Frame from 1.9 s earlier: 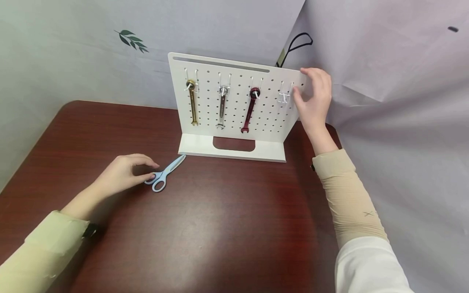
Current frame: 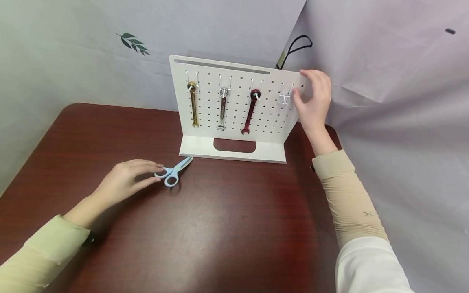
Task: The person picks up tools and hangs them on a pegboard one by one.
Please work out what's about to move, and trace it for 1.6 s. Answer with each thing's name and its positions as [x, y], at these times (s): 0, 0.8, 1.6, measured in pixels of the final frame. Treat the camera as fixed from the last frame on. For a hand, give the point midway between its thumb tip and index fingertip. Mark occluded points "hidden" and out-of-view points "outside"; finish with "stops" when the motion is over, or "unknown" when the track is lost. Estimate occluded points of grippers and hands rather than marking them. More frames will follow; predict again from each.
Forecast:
light blue scissors: [174, 171] [199, 155] [247, 135]
left hand: [158, 176] [187, 143] [241, 120]

